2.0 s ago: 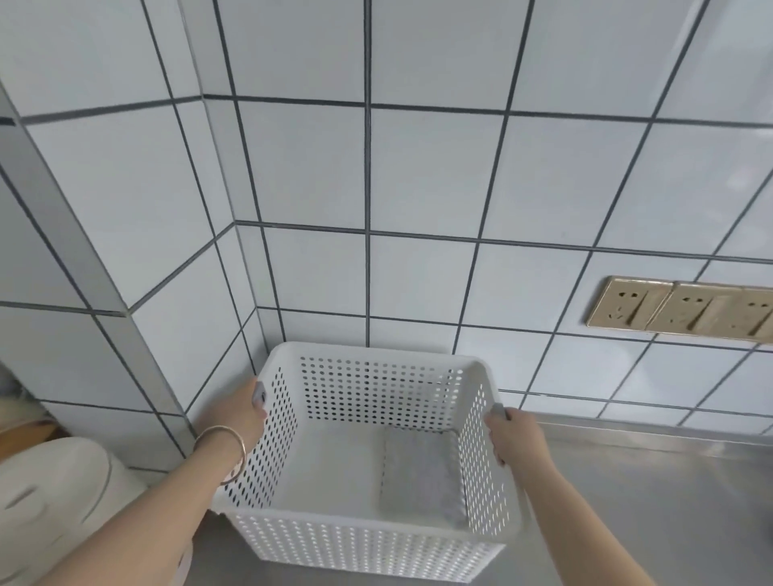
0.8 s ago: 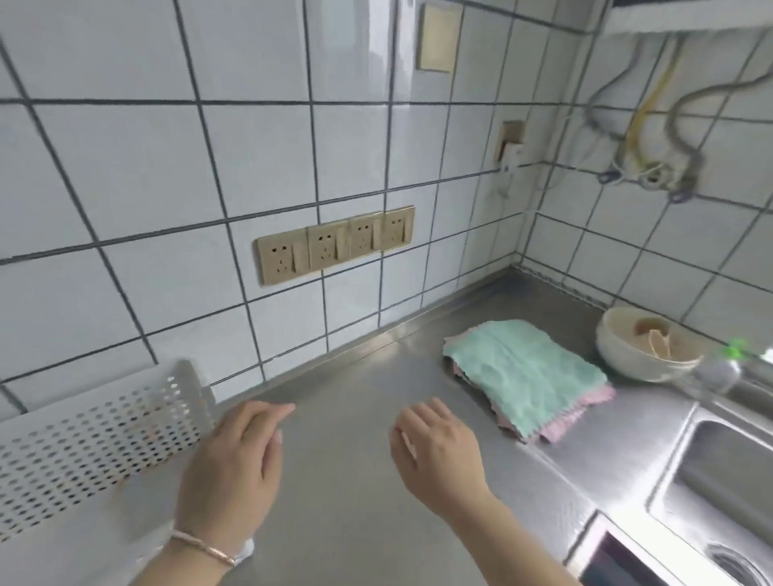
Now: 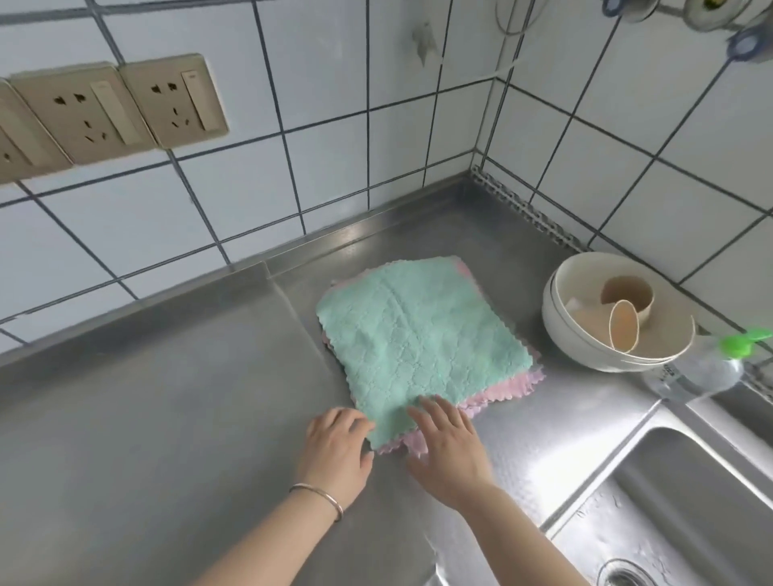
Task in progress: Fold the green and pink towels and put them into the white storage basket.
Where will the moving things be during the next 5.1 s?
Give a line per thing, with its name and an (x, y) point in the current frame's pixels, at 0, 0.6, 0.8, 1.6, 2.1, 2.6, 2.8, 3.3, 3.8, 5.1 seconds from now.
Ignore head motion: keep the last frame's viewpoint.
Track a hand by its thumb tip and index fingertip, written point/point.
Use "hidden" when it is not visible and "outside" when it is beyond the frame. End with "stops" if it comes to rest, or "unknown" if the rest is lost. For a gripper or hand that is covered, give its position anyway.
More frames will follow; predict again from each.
green and pink towel: (419, 341) (419, 341) (419, 331) (204, 482) (25, 412) (148, 506) (167, 515) (181, 527) (184, 527) (165, 526)
left hand: (372, 477)/(375, 444) (384, 423)/(381, 431) (376, 391)/(378, 391) outside outside outside outside outside/(6, 557) (30, 512)/(43, 521) outside/(119, 569)
right hand: (407, 452)/(405, 406) (406, 441)/(409, 419) (407, 415)/(402, 399) (277, 382)/(299, 390) (131, 331)/(129, 352) (240, 513)/(233, 512) (260, 544)/(252, 544) (274, 424)/(267, 436) (262, 417)/(261, 426) (188, 577)/(204, 522)

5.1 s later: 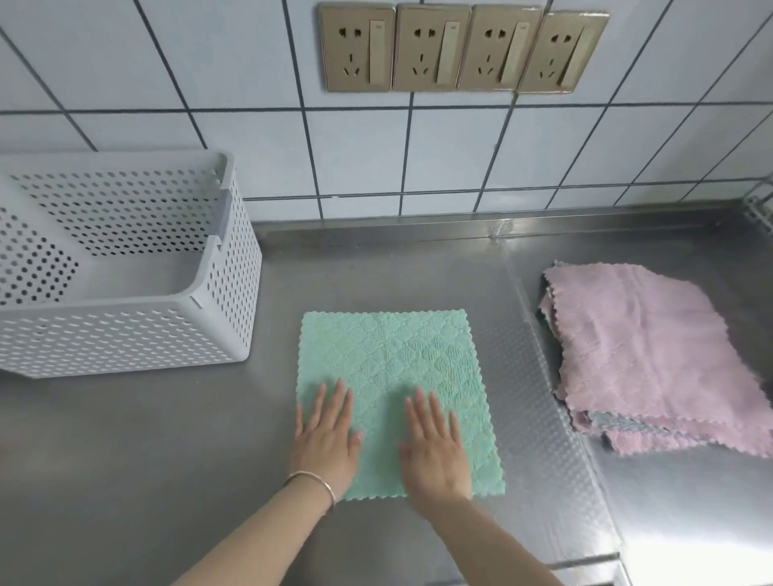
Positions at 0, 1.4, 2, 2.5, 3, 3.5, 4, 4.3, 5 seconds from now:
green and pink towel: (393, 396) (388, 402) (383, 439) (383, 420) stops
left hand: (355, 428)/(345, 409) (287, 516)/(316, 499) (301, 436)/(291, 442) (294, 391)/(291, 401) (296, 381)/(286, 391) (296, 378)/(285, 390) (286, 397)/(274, 394) (286, 436)/(305, 429) (303, 446)/(305, 420)
right hand: (407, 441)/(415, 408) (495, 456)/(474, 447) (484, 452)/(499, 466) (464, 384)/(469, 392) (463, 382)/(464, 394) (461, 379)/(460, 389) (472, 391)/(486, 382) (483, 429)/(490, 415) (485, 430)/(484, 422)

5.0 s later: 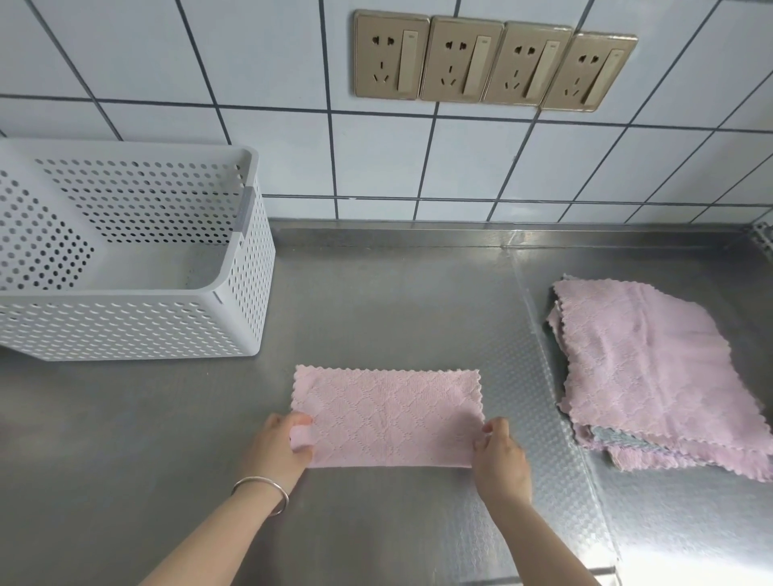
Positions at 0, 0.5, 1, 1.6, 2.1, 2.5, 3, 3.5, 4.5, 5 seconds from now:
green and pink towel: (386, 417) (388, 415) (388, 415) (386, 420) (377, 415) (371, 408) (364, 406) (345, 415) (332, 417) (329, 417)
left hand: (310, 443)/(312, 417) (372, 430)/(357, 393) (377, 443)/(349, 407) (420, 443)/(395, 394) (433, 383)/(409, 358) (396, 374)/(392, 361) (362, 373)/(359, 381) (319, 391)/(319, 390) (297, 394)/(288, 388) (287, 411)/(300, 393)
right hand: (489, 437)/(488, 429) (393, 436)/(404, 403) (437, 440)/(463, 413) (476, 427)/(476, 417) (450, 421)/(447, 393) (405, 439)/(399, 404) (388, 453)/(378, 403) (388, 466)/(364, 406) (375, 462)/(356, 416) (358, 412)/(367, 389)

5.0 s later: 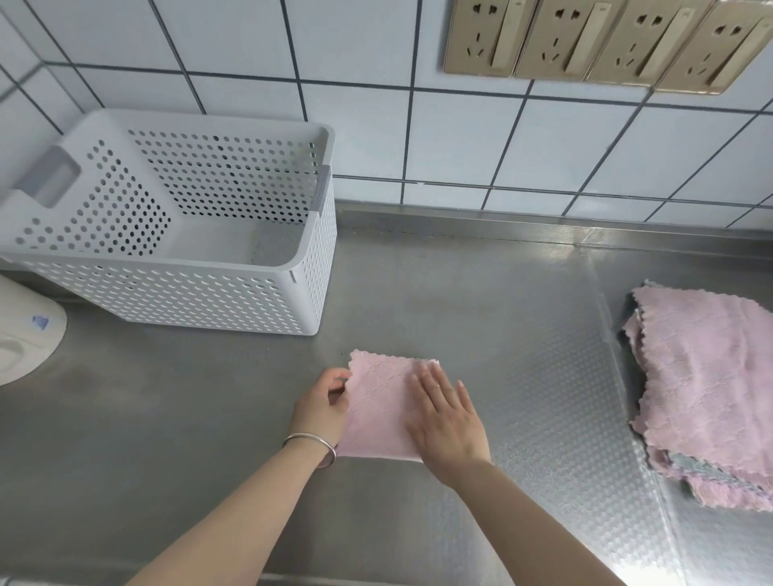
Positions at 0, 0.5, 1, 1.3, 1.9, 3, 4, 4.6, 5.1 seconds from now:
green and pink towel: (384, 406) (392, 406) (392, 406) (392, 406) (392, 406) (403, 429) (137, 123) (193, 221) (195, 238)
left hand: (342, 395)/(357, 379) (343, 413)/(362, 387) (387, 405)/(388, 369) (386, 407)/(379, 371) (386, 408)/(383, 369) (374, 410)/(368, 426) (52, 108)/(69, 130) (145, 200)/(154, 205) (155, 215)/(162, 217)
right hand: (413, 404)/(421, 381) (408, 414)/(423, 376) (403, 398)/(409, 379) (403, 398)/(408, 381) (399, 406)/(408, 370) (431, 417)/(429, 433) (229, 126)/(236, 161) (254, 231)/(243, 239) (241, 250)/(227, 243)

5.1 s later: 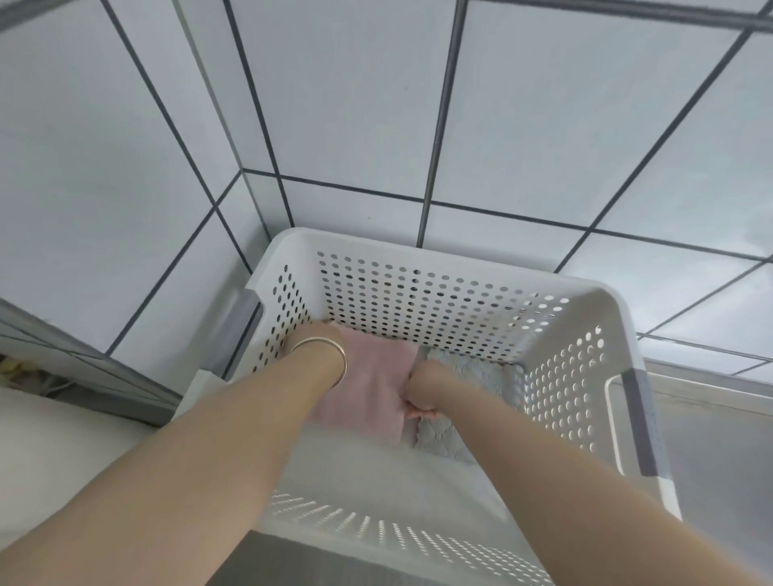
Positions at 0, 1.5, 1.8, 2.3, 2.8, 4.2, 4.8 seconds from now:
green and pink towel: (366, 384) (396, 408) stops
left hand: (313, 340)/(311, 333) outside outside outside outside outside outside
right hand: (408, 391)/(401, 390) outside outside outside outside outside outside

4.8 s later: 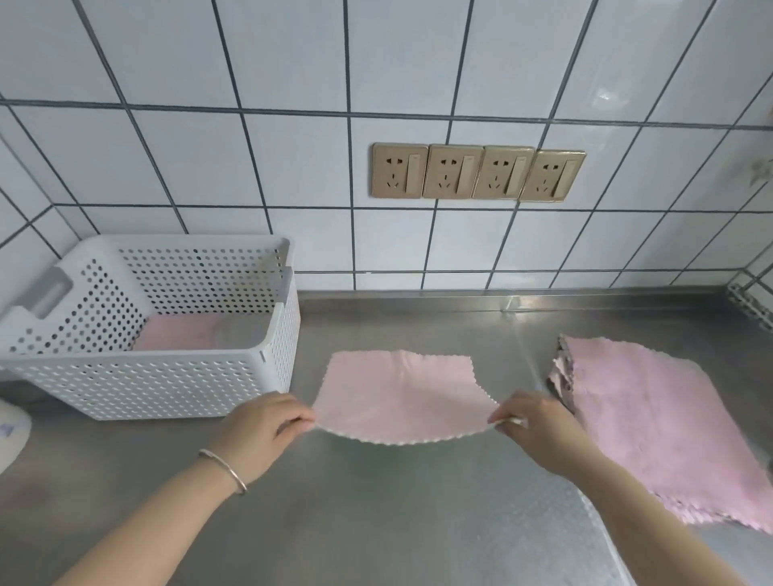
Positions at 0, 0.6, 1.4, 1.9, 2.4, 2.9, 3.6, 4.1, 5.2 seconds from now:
green and pink towel: (401, 396) (404, 447) (408, 455) (407, 449) (407, 449) (407, 449) (402, 444) (404, 439) (409, 531)
left hand: (311, 421)/(314, 423) (324, 454)/(327, 451) (326, 377)/(325, 385) (391, 453)/(389, 434) (352, 484)/(338, 455) (346, 561)/(343, 546) (333, 521)/(339, 523) (327, 493)/(341, 484) (310, 583)/(319, 576)
right hand: (497, 424)/(487, 423) (459, 485)/(468, 478) (482, 385)/(489, 395) (407, 456)/(402, 428) (472, 496)/(484, 465) (485, 530)/(470, 522) (481, 512)/(475, 517) (499, 503)/(477, 494) outside

